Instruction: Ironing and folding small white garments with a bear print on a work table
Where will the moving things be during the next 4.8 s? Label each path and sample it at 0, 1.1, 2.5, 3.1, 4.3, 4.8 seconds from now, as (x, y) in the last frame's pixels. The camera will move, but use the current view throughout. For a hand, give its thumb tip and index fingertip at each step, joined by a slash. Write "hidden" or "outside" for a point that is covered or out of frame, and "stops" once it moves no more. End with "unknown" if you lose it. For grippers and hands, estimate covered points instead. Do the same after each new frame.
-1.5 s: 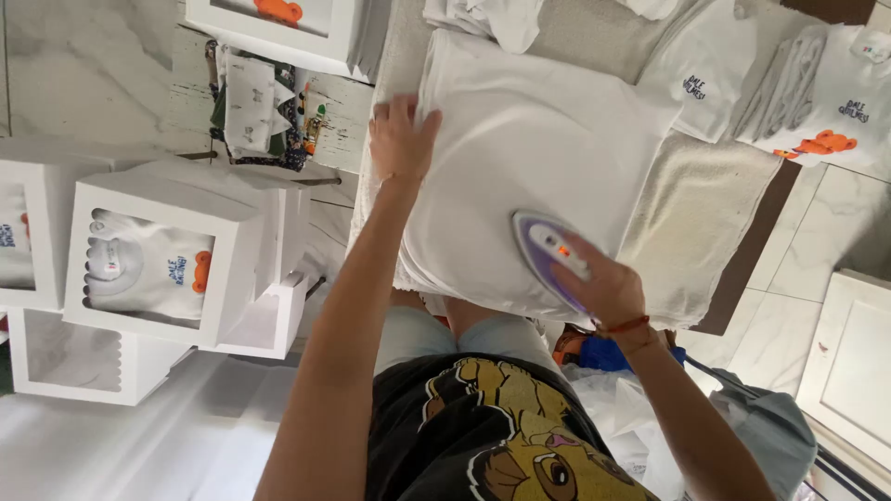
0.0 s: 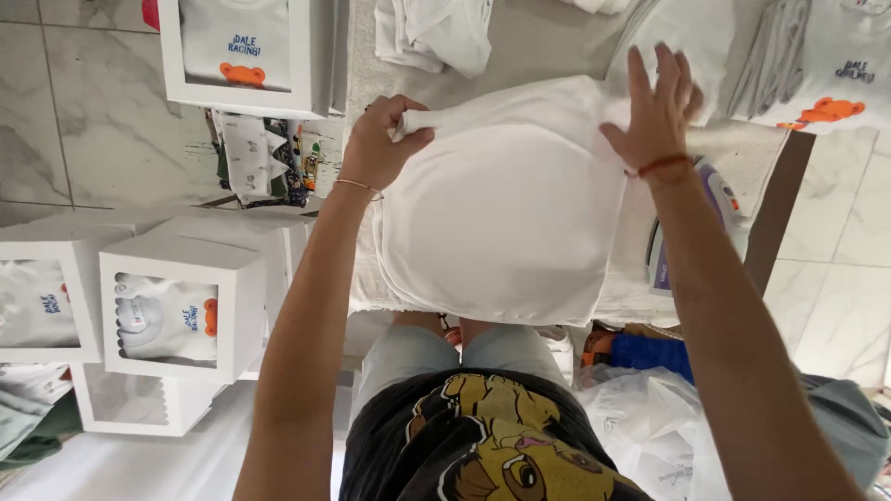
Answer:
white cloth with bear print: (504, 206) (510, 271) (578, 274) (588, 266) (577, 273) (578, 270)
left hand: (430, 133)/(425, 112) (473, 254)/(464, 217) (564, 232)/(563, 216) (590, 255)/(601, 246) (601, 293)/(623, 257) (595, 290)/(618, 257)
right hand: (602, 127)/(633, 50) (539, 276)/(559, 242) (599, 261)/(610, 260) (587, 263)/(607, 237) (590, 301)/(594, 308) (585, 305)/(596, 305)

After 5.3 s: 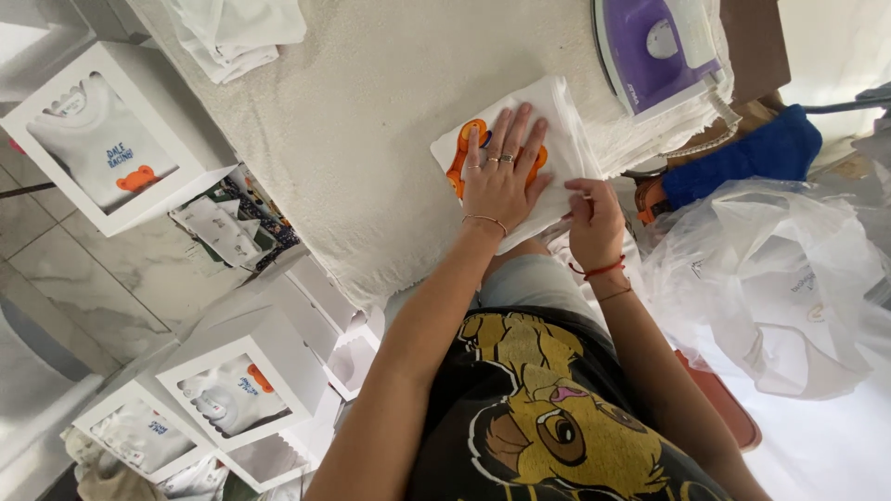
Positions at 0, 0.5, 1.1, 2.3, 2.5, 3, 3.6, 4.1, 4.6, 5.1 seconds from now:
purple and white iron: (657, 45) (657, 45) (651, 34) (584, 148) (658, 132) (682, 49) (785, 99) stops
white cloth with bear print: (515, 164) (506, 162) (514, 160) (514, 161) (530, 159) (506, 208) (252, 217) (95, 135) (111, 119) (111, 119)
left hand: (553, 171)/(545, 120) (556, 214)/(557, 158) (523, 244)/(511, 241) (450, 140)/(449, 126) (466, 121)/(461, 113) (488, 212)/(493, 194) (146, 314)/(121, 286) (33, 200)/(41, 199) (95, 225)/(66, 249) (551, 272)/(554, 231)
right hand: (578, 195)/(571, 186) (562, 200)/(581, 154) (654, 38)/outside (583, 158)/(613, 100) (670, 133)/(693, 73) (691, 56)/outside (243, 206)/(240, 143) (97, 151)/(85, 91) (343, 179)/(339, 163) (566, 283)/(568, 273)

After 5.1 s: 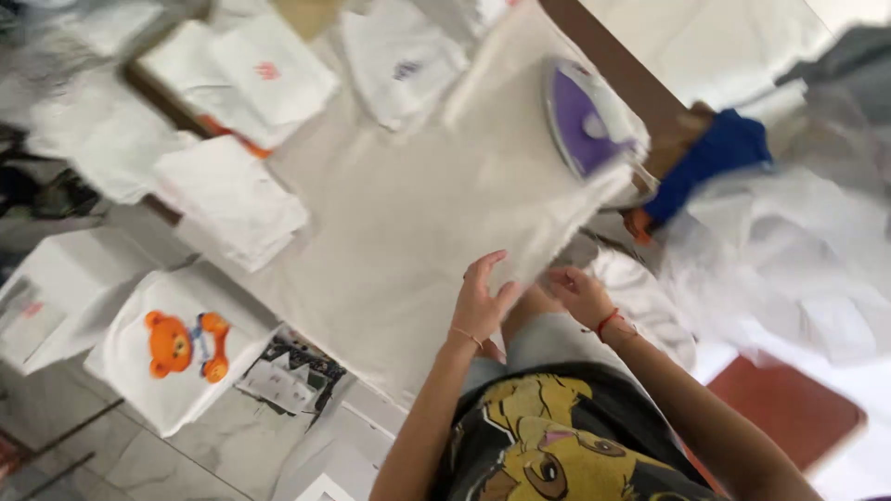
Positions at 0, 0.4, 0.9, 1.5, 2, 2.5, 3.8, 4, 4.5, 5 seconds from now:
white cloth with bear print: (638, 299) (638, 299) (645, 294) (730, 341) (799, 376) (845, 371) (531, 221) (437, 244) (446, 234) (441, 244)
left hand: (514, 287)/(502, 254) (565, 271)/(565, 253) (561, 312)/(562, 294) (625, 324)/(624, 297) (776, 295)/(777, 291) outside outside/(31, 411) (83, 414)/(104, 448) (422, 290)/(410, 284) (448, 270)/(453, 288)
right hand: (553, 287)/(552, 277) (630, 317)/(649, 303) (612, 314)/(624, 314) (756, 358)/(751, 369) (860, 447)/(847, 456) outside/(890, 494) unknown

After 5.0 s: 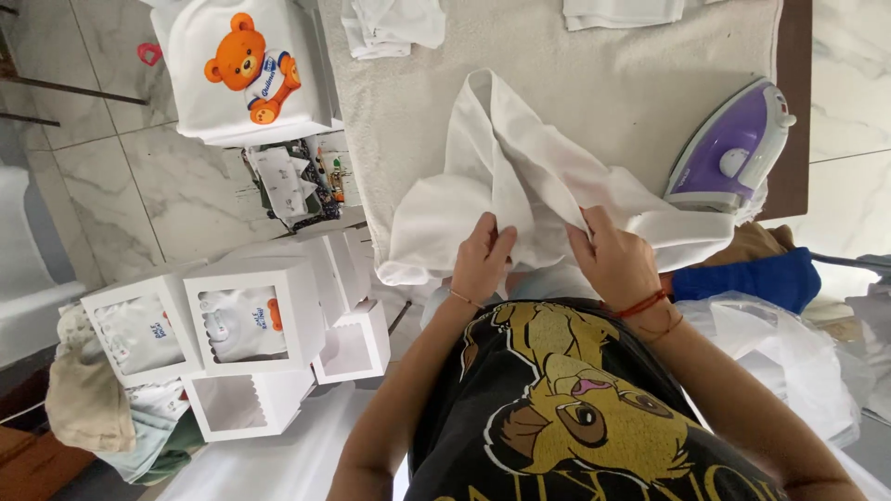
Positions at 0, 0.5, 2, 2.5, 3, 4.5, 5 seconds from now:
white cloth with bear print: (543, 202) (518, 241) (470, 373) (495, 153) (501, 145) (495, 158) (494, 157)
left hand: (514, 229)/(501, 245) (504, 274)/(509, 263) (364, 485)/(349, 473) (343, 101)/(325, 81) (422, 269)/(407, 267) (383, 254)/(378, 257) (385, 265)/(379, 270)
right hand: (568, 232)/(586, 229) (585, 266)/(571, 238) (681, 372)/(658, 375) (680, 10)/outside (605, 229)/(622, 224) (621, 246)/(620, 247) (601, 258)/(609, 260)

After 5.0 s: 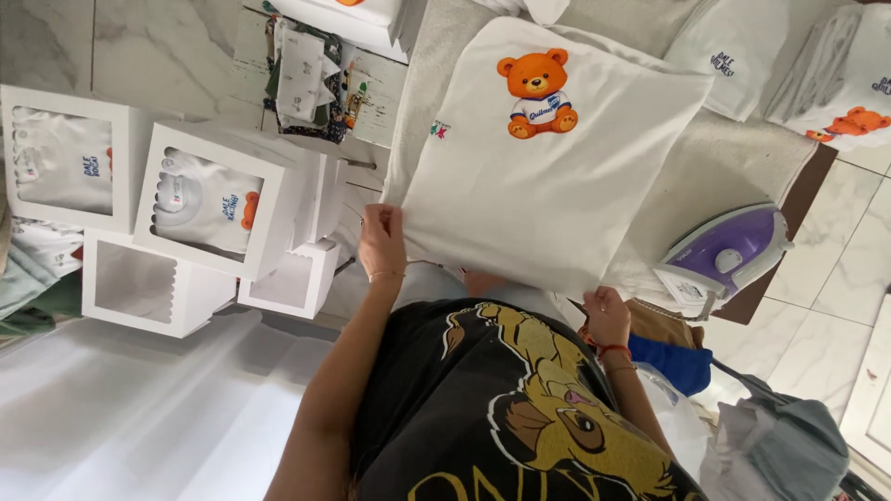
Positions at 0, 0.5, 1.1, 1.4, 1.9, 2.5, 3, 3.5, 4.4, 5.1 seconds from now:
white cloth with bear print: (546, 160) (543, 159) (552, 161) (547, 158) (563, 151) (563, 140) (567, 133) (555, 146) stops
left hand: (404, 213)/(393, 215) (414, 218)/(397, 219) (461, 121)/(444, 101) (508, 37)/(500, 36) (517, 40)/(503, 28) (518, 4)/outside (507, 37)/(537, 14) (534, 185)/(542, 148) (590, 153)/(575, 151) (583, 160)/(572, 155)
right hand: (588, 294)/(592, 299) (611, 282)/(609, 289) (638, 163)/(676, 140) (690, 82)/(698, 87) (714, 70)/(711, 92) (707, 62)/(703, 77) (674, 74)/(677, 73) (582, 149)/(588, 152) (756, 244)/(783, 250) (751, 243)/(795, 226)

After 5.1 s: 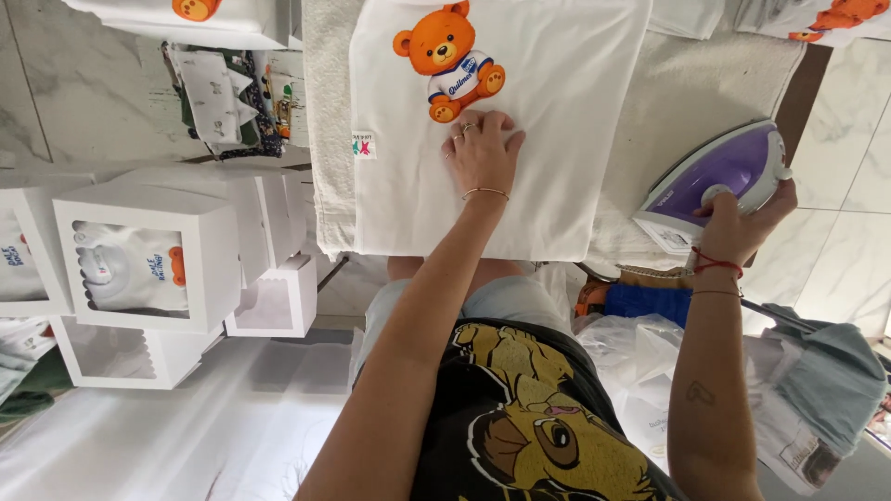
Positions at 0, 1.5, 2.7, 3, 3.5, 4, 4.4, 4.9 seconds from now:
left hand: (518, 136)/(504, 133) (507, 132)/(503, 131) (505, 129)/(503, 128) (503, 129)/(502, 126) (504, 122)/(503, 122) (504, 120)/(503, 122) (504, 123)/(503, 121) (499, 129)/(495, 115)
right hand: (722, 201)/(772, 173) (724, 199)/(775, 171) (642, 149)/(651, 135) (532, 130)/(531, 129) (523, 126)/(518, 125) (523, 119)/(521, 123) (527, 117)/(527, 122) (540, 111)/(540, 116)

